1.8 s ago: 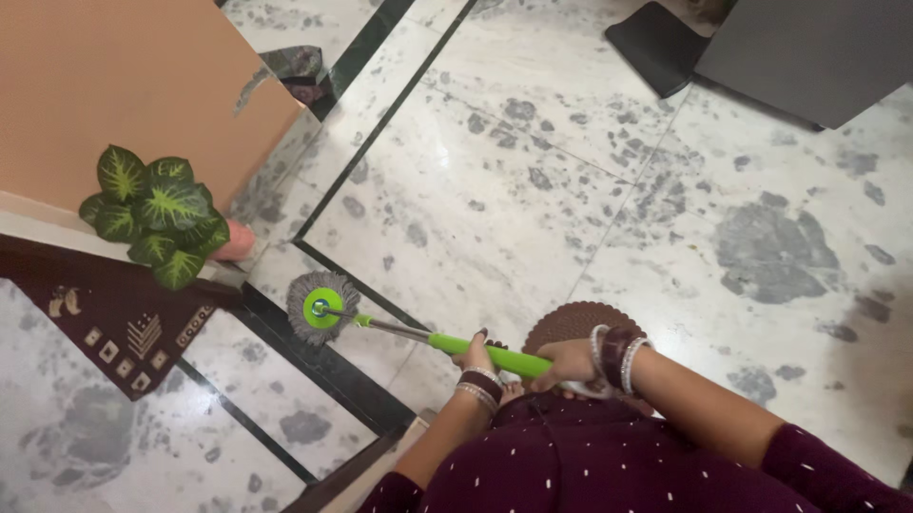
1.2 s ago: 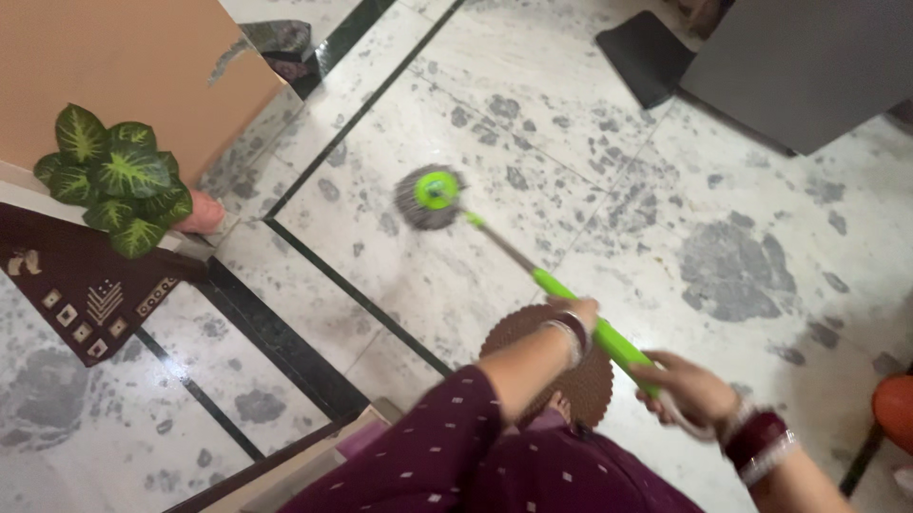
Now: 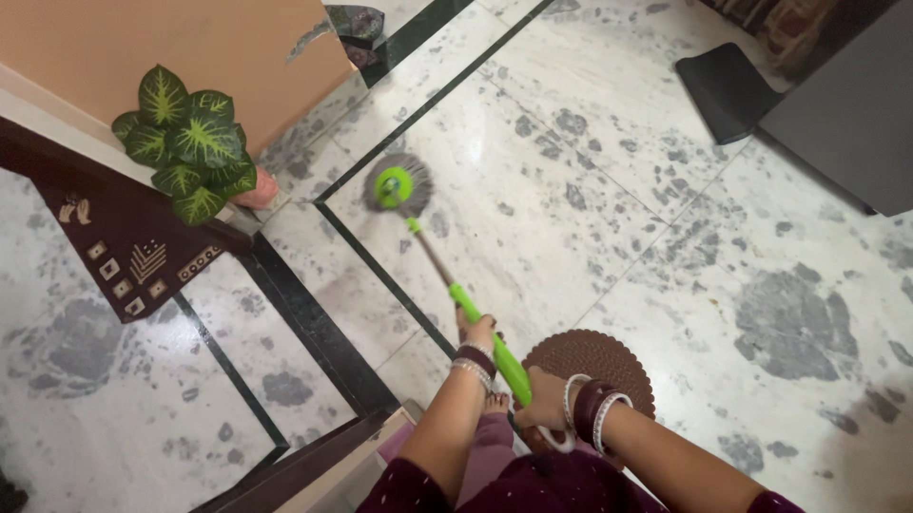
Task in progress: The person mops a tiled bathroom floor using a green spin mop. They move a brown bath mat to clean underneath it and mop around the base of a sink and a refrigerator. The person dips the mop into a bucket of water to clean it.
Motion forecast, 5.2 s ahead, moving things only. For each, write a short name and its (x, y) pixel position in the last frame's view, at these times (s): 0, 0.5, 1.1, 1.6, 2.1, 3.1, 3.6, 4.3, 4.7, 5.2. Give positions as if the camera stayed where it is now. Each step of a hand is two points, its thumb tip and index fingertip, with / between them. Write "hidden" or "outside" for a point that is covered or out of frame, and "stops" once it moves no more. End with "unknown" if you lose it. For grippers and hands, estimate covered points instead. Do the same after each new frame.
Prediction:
green spin mop: (455, 289) (430, 355) (561, 339) (811, 437) (856, 440) (566, 240) (592, 301) outside outside outside
left hand: (492, 320)/(459, 302) (483, 362)/(480, 367) (622, 373)/(629, 373) outside (837, 467)/(826, 471) (566, 258)/(570, 256) (614, 319)/(616, 321) outside outside outside
right hand: (520, 419)/(532, 388) (558, 447)/(536, 418) (722, 442)/(687, 429) outside outside (619, 332)/(611, 334) (689, 404)/(671, 383) outside outside outside

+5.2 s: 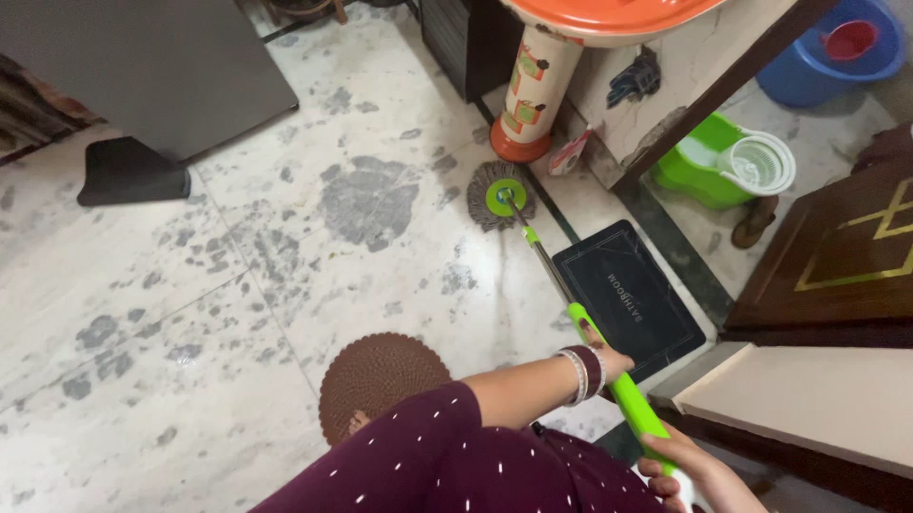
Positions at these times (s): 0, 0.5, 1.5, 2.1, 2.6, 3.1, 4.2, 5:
green spin mop: (575, 309) (460, 274) outside outside (358, 500) (332, 489) (310, 367) outside
left hand: (633, 363)/(622, 369) (505, 301)/(496, 291) (298, 491)/(279, 496) outside (391, 414)/(380, 430) (358, 420)/(368, 415) (360, 349)/(330, 362) outside
right hand: (647, 437)/(642, 426) (495, 388)/(494, 350) outside/(310, 512) outside (422, 399)/(436, 393) (380, 401)/(390, 416) (376, 383)/(390, 390) outside

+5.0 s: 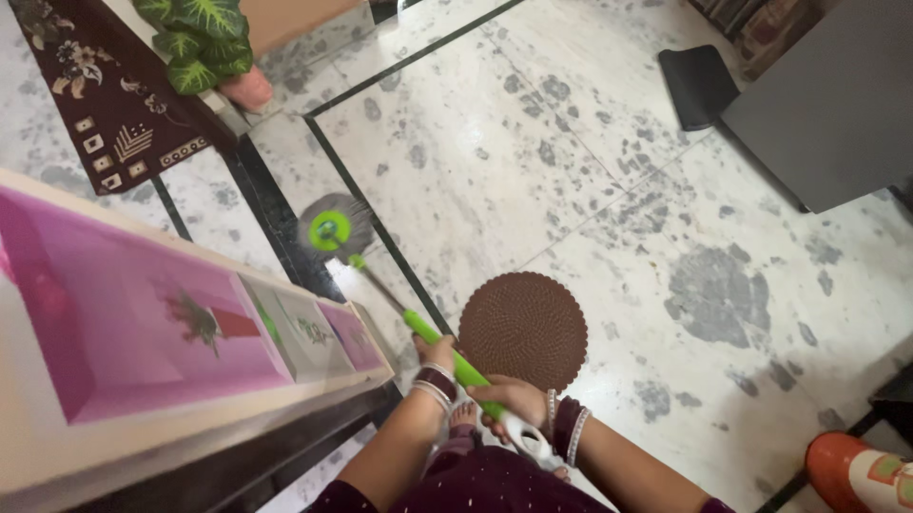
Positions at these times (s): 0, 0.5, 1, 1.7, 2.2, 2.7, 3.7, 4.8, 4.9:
green spin mop: (411, 316) (427, 243) (583, 267) outside (847, 466) (739, 318) (569, 304) (646, 297) (657, 293)
round brown bath mat: (522, 335) (522, 335) (522, 335) (522, 335) (522, 335) (522, 335) (564, 342) (808, 351) (855, 371)
left hand: (450, 338)/(417, 327) (458, 269)/(425, 252) (596, 312)/(570, 270) outside (799, 484)/(776, 431) (710, 351)/(666, 324) (579, 364)/(565, 359) (659, 339)/(651, 340) (669, 333)/(659, 336)
right hand: (473, 391)/(470, 395) (480, 300)/(465, 311) (602, 355)/(580, 352) outside outside (772, 432)/(754, 409) (644, 360)/(657, 365) (889, 359)/(892, 354) outside

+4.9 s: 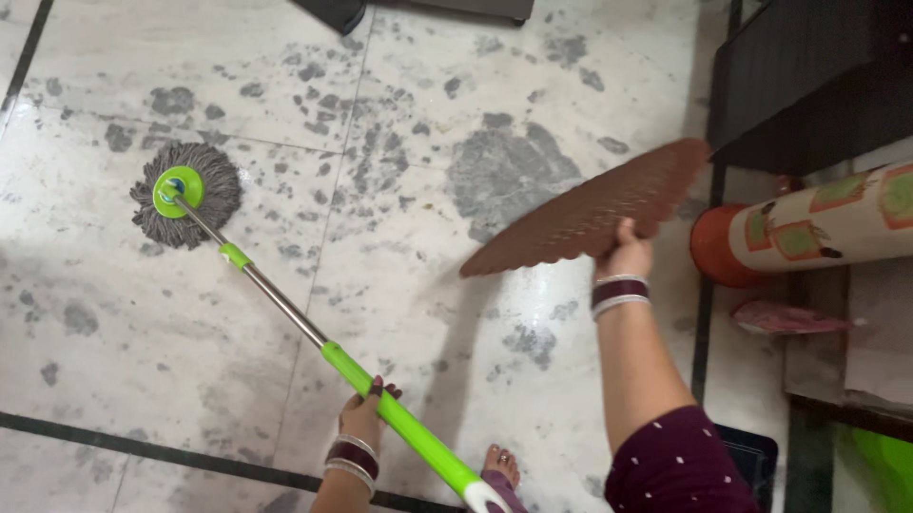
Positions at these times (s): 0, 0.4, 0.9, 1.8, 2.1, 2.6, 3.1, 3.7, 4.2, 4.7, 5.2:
green spin mop: (328, 348) (312, 336) (248, 350) (75, 327) (8, 344) outside outside outside outside outside outside
round brown bath mat: (592, 214) (563, 200) stops
left hand: (377, 383)/(380, 385) (363, 391)/(369, 384) (304, 404)/(311, 396) (208, 365)/(210, 325) (171, 361)/(166, 338) (180, 478)/(166, 457) outside outside outside outside outside
right hand: (629, 218)/(631, 206) (628, 358)/(604, 365) (414, 503)/(415, 471) (212, 442)/(217, 381) (118, 455)/(131, 400) outside outside outside outside outside outside

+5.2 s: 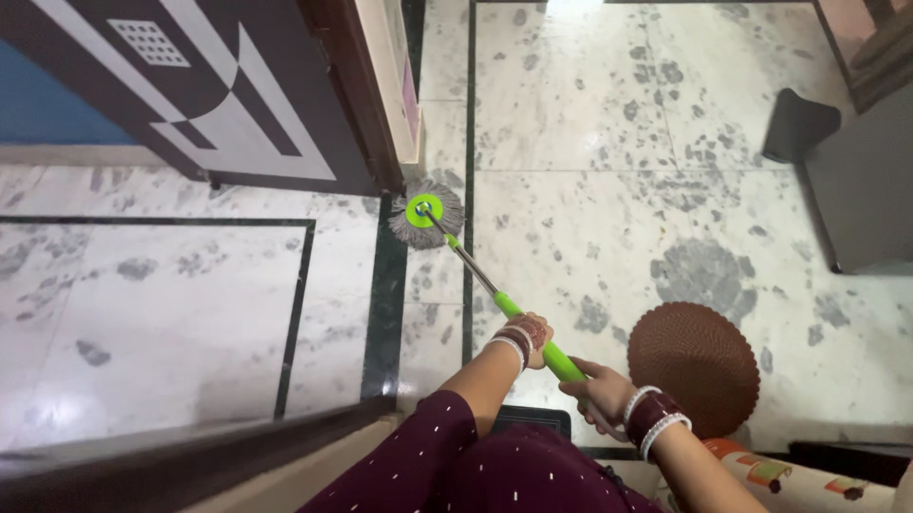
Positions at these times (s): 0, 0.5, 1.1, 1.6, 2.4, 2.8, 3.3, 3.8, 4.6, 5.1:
green spin mop: (502, 299) (492, 306) (541, 294) (699, 312) (711, 268) (572, 196) (534, 175) (658, 181) (613, 137) (530, 140)
left hand: (541, 356)/(541, 341) (515, 332)/(505, 324) (579, 336)/(576, 341) (721, 376)/(678, 360) (704, 324)/(701, 324) (576, 246)/(579, 249) (559, 216)/(557, 219) (663, 238)/(657, 241) (606, 183)/(605, 187) (540, 178)/(539, 181)
right hand: (564, 387)/(573, 362) (550, 385)/(543, 399) (598, 374)/(599, 382) (754, 403)/(742, 410) (678, 338)/(685, 345) (575, 258)/(573, 264) (565, 219)/(562, 225) (652, 224)/(646, 231) (576, 184)/(575, 190) (538, 192)/(539, 199)

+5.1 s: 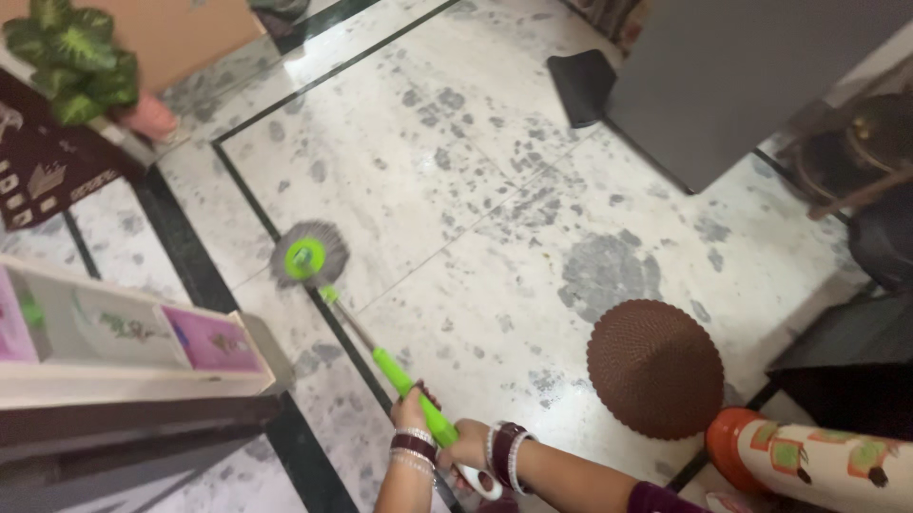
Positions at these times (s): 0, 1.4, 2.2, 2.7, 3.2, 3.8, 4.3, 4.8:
green spin mop: (381, 356) (812, 261) outside outside outside outside outside outside
left hand: (421, 378)/(422, 379) (797, 311)/(792, 314) (841, 289)/(842, 288) (897, 291)/(896, 287) outside outside outside (853, 281)/(854, 282)
right hand: (441, 461)/(448, 462) (863, 340)/(849, 343) outside outside outside outside outside outside

